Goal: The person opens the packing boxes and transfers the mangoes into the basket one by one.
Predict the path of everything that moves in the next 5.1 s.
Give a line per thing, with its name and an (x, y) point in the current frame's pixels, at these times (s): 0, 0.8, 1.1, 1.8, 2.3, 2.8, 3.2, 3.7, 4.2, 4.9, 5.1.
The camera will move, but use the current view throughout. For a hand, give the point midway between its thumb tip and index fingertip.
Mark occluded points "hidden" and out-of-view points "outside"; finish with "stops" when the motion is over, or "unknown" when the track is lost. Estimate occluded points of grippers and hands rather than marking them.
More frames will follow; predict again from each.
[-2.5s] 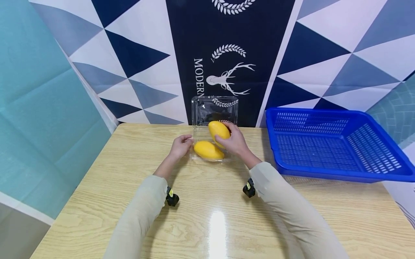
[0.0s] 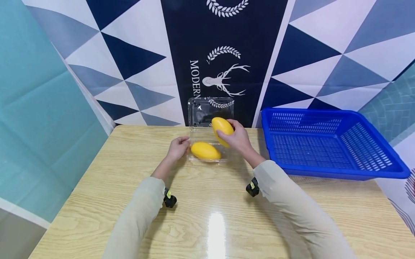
yellow mango: (223, 131) (231, 128) (235, 127) (241, 125) (245, 123) (249, 122) (253, 121) (258, 120) (263, 119) (268, 119) (269, 119)
right hand: (229, 126) (237, 122) (241, 121) (247, 119) (252, 117) (256, 116) (259, 114) (265, 113) (270, 113) (274, 112) (276, 113)

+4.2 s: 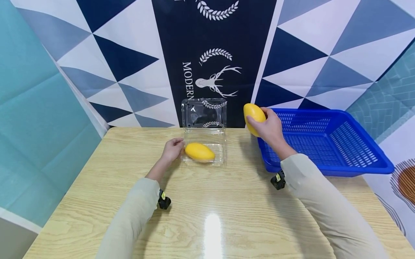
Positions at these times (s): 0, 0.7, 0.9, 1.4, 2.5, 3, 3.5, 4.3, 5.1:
yellow mango: (255, 119) (259, 119) (261, 119) (264, 119) (268, 121) (269, 121) (270, 122) (272, 123) (276, 126)
right hand: (261, 113) (265, 112) (267, 112) (270, 112) (275, 114) (275, 115) (277, 115) (279, 116) (283, 118)

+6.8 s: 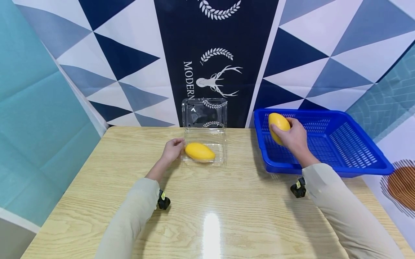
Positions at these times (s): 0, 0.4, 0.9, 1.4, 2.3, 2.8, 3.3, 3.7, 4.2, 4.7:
yellow mango: (279, 128) (281, 129) (280, 131) (280, 132) (279, 135) (278, 140) (278, 144) (277, 148) stops
right hand: (287, 121) (288, 122) (288, 124) (288, 125) (286, 127) (284, 132) (283, 138) (282, 141) stops

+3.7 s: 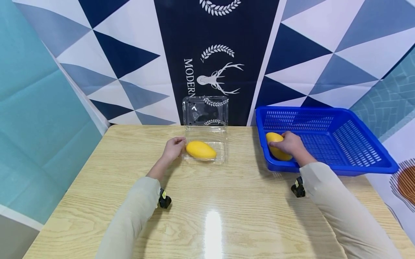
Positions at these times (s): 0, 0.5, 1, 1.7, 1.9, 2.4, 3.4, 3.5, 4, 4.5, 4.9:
right hand: (284, 140) (283, 143) (284, 142) (285, 143) (285, 143) (285, 143) (292, 131) (291, 130) (291, 124) (284, 120) (280, 119)

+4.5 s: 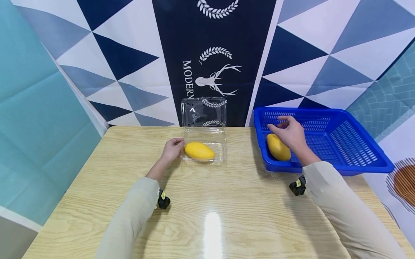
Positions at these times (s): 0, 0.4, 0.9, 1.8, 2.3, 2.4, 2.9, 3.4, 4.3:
right hand: (282, 121) (277, 120) (273, 118) (263, 118) (256, 119) (254, 119) (244, 121) (234, 124) (224, 130)

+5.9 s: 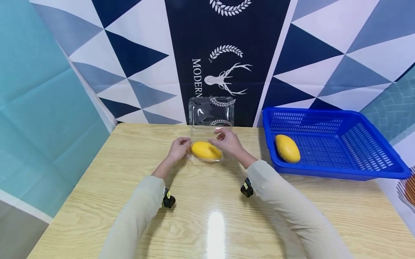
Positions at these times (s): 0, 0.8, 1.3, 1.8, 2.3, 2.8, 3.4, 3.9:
right hand: (218, 137) (214, 140) (211, 143) (209, 146) (206, 148) (206, 148) (206, 146) (209, 142)

